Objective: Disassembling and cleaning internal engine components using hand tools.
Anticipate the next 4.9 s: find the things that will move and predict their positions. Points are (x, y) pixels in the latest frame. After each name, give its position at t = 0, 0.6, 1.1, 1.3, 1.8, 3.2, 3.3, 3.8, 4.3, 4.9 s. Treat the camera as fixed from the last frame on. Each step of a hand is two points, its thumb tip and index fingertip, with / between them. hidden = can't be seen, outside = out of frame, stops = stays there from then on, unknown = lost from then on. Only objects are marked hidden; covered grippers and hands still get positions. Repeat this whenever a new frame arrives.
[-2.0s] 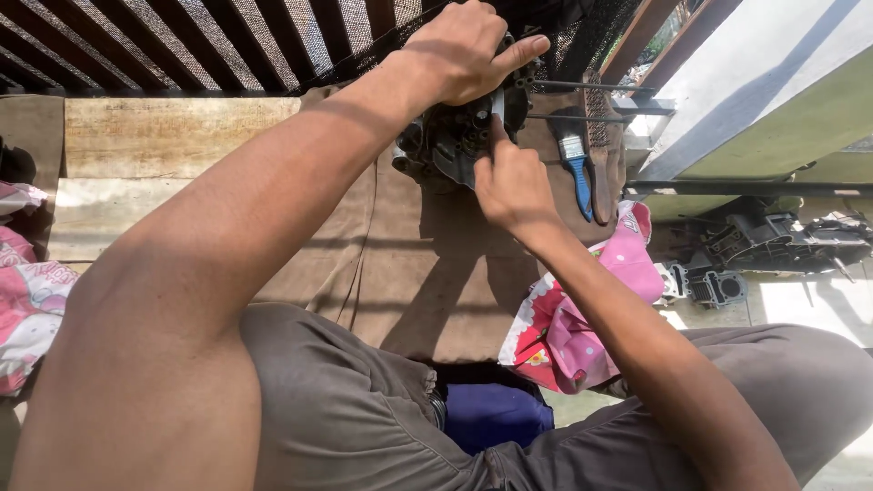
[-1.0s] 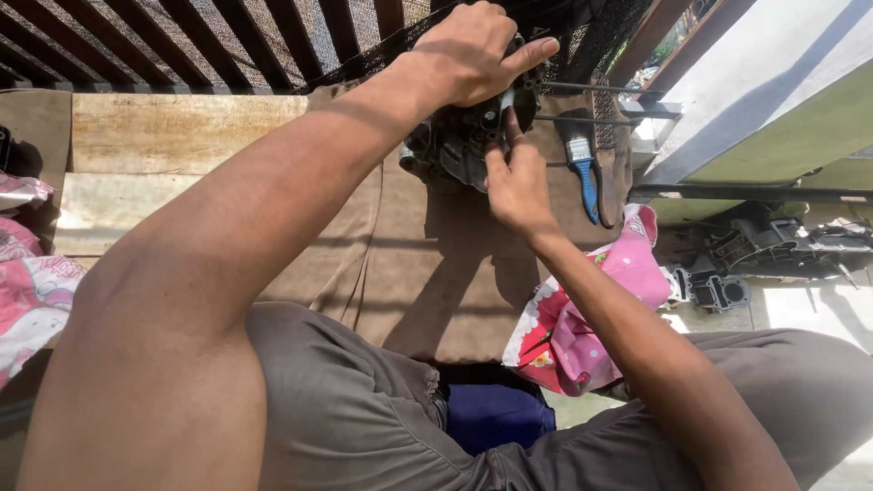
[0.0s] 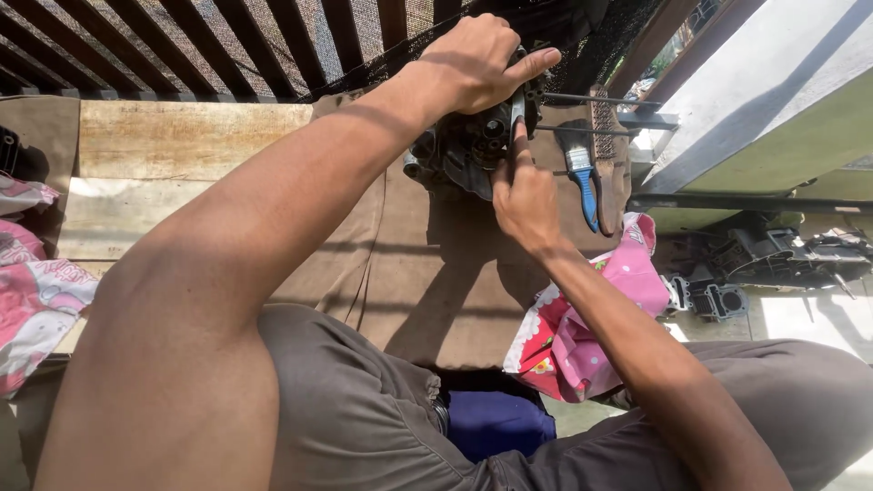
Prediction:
knife with brown handle: (518, 117) (517, 112) (518, 114) (514, 119) (516, 116) (537, 100) (540, 107) (552, 109) (539, 111) (538, 105)
right hand: (506, 166)/(523, 122) (510, 152)/(518, 122) (507, 159)/(519, 120) (507, 161)/(521, 119) (502, 156)/(521, 120) (554, 123)/(556, 118) (554, 123)/(556, 121) (568, 124)/(563, 100) (559, 126)/(550, 112) (562, 121)/(549, 99)

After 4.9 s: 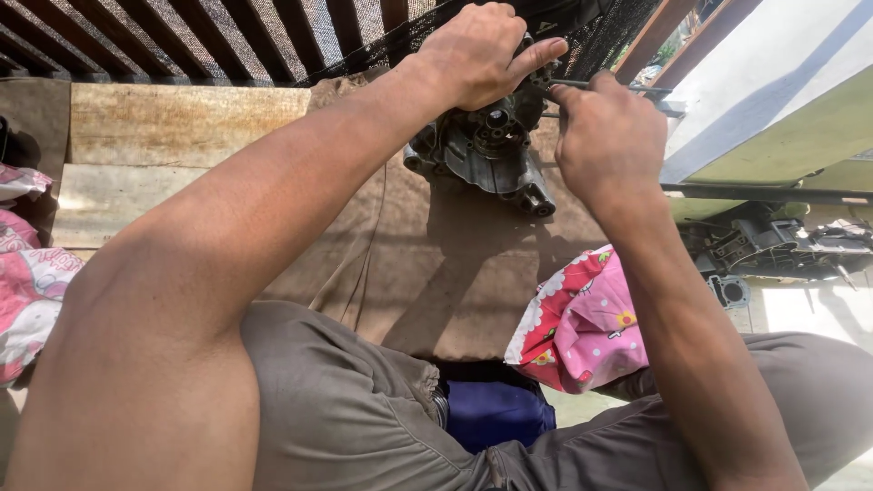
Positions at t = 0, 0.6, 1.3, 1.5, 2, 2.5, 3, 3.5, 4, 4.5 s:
knife with brown handle: (547, 93) (544, 88) (553, 77) (551, 86) (520, 101) (542, 88) (547, 93) (538, 114) (530, 105) (522, 114)
left hand: (561, 47)/(501, 56) (557, 41)/(503, 49) (555, 34)/(512, 41) (557, 32)/(505, 50) (555, 36)/(521, 33) (558, 33)/(519, 39) (531, 56)/(543, 30) (559, 41)/(527, 46) (563, 35)/(524, 50) (539, 44)/(557, 26)
right hand: (572, 110)/(559, 86) (568, 106)/(552, 89) (584, 97)/(566, 73) (575, 123)/(560, 90) (537, 135)/(527, 102) (565, 137)/(554, 99) (572, 116)/(564, 87) (554, 159)/(549, 124) (545, 133)/(543, 120) (523, 159)/(525, 121)

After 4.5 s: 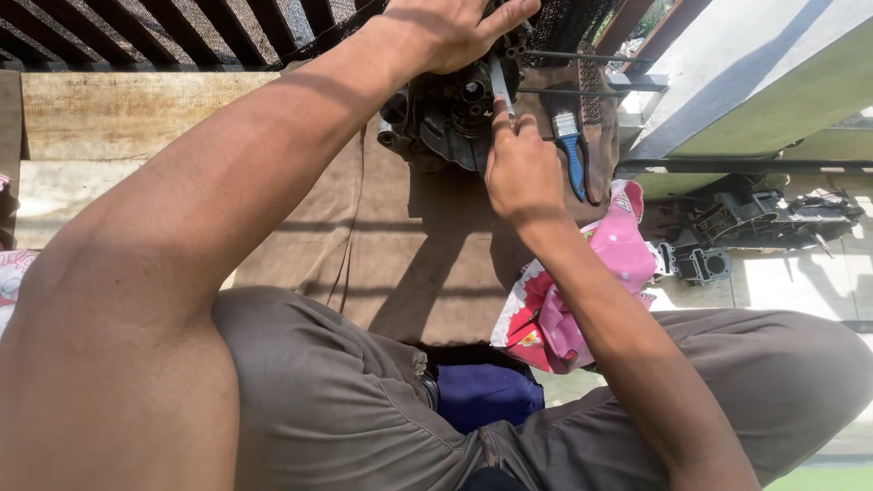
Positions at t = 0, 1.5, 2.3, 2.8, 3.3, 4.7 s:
left hand: (515, 17)/outside (543, 17)/(483, 30) (534, 9)/(498, 16) (532, 15)/(482, 13) (530, 16)/(486, 3) (500, 13)/(483, 24)
right hand: (504, 140)/(504, 100) (473, 115)/(481, 83) (483, 121)/(473, 110) (482, 140)/(470, 124) (486, 136)/(469, 129) (459, 123)/(473, 113)

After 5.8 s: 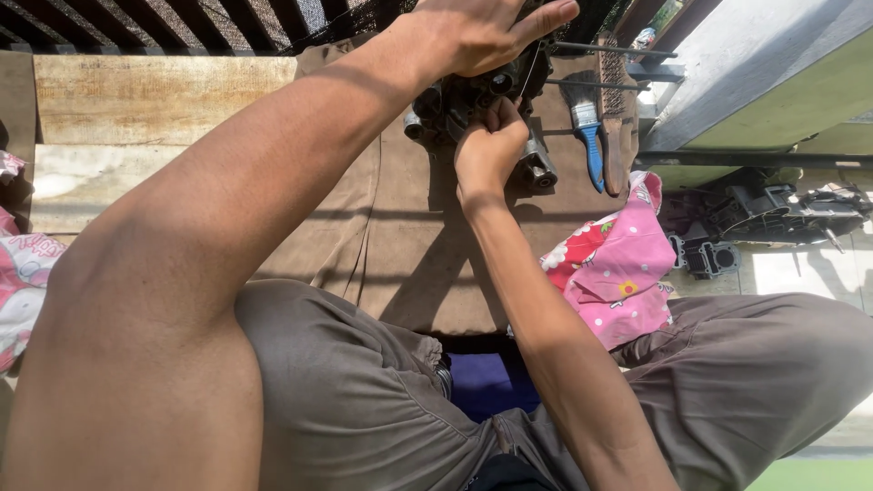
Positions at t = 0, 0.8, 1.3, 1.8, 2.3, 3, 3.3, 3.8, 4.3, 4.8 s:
metal engine crankcase: (475, 91) (482, 93) (480, 91) (489, 99) (487, 97) (497, 99) (497, 99) (495, 94) (486, 108) (478, 104)
knife with brown handle: (522, 93) (613, 155) (540, 130) stops
blue-handled paintbrush: (588, 130) (588, 130) (588, 130) (608, 130) (645, 143) (643, 127) (620, 148) (602, 140) (613, 154) (613, 154)
left hand: (573, 8)/(524, 23) (563, 3)/(552, 0) (570, 8)/outside (570, 5)/(511, 16) outside/(506, 23) outside/(498, 15) outside/(499, 20) outside/(500, 25) outside/(506, 29) (422, 32)/(412, 63)
right hand: (485, 129)/(476, 116) (611, 203)/(600, 199) (590, 153)/(597, 136) (598, 173)/(605, 145) (672, 173)/(661, 155) (629, 128)/(639, 124) (612, 180)/(619, 171) (591, 156)/(608, 152) (587, 80)/(587, 68) (571, 98)/(583, 107)

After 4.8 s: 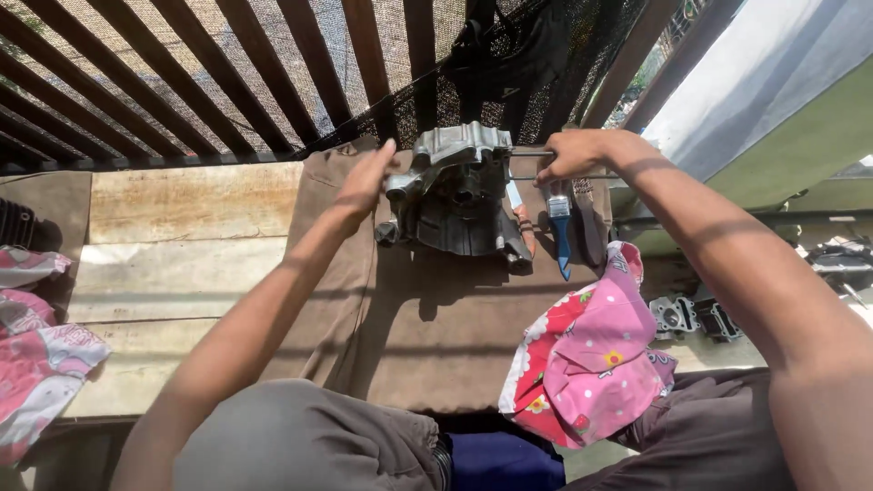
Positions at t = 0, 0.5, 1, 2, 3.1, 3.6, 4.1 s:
metal engine crankcase: (453, 195) (445, 205) (430, 206) (491, 279) stops
left hand: (399, 144)/(398, 165) (389, 193)/(415, 216) (369, 183)/(379, 165) (257, 49)/outside (291, 11)/(273, 26) unknown
right hand: (535, 185)/(549, 190) (536, 197)/(557, 198) (533, 221)/(535, 195) (607, 332)/(618, 316) (535, 342)/(541, 332) (644, 405)/(643, 381) (547, 355)/(557, 342)

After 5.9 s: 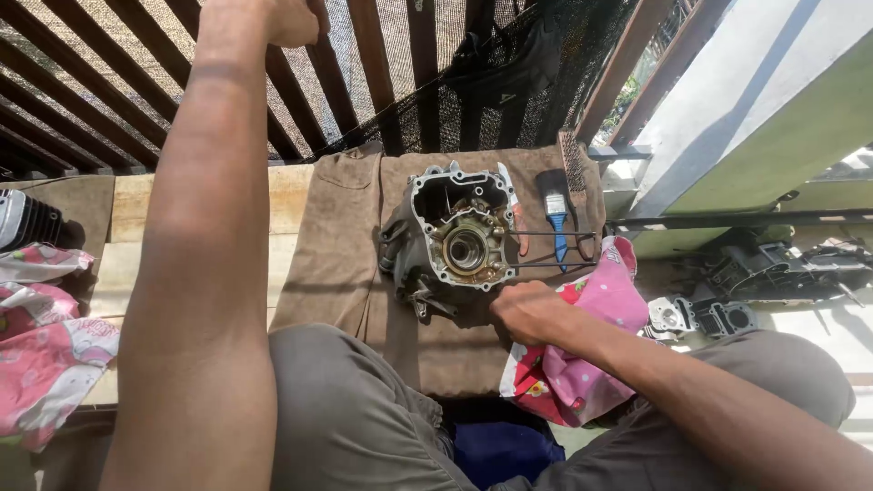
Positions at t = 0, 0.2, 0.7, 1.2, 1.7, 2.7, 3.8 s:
metal engine crankcase: (452, 241) (452, 241) (452, 241) (452, 241) (449, 224) (423, 179) (437, 168)
right hand: (511, 321)/(513, 316) (511, 321)/(511, 315) (519, 319)/(516, 316) (548, 275)/(549, 205) (538, 237)/(526, 205) (475, 153)/(517, 144) (543, 236)/(543, 220)

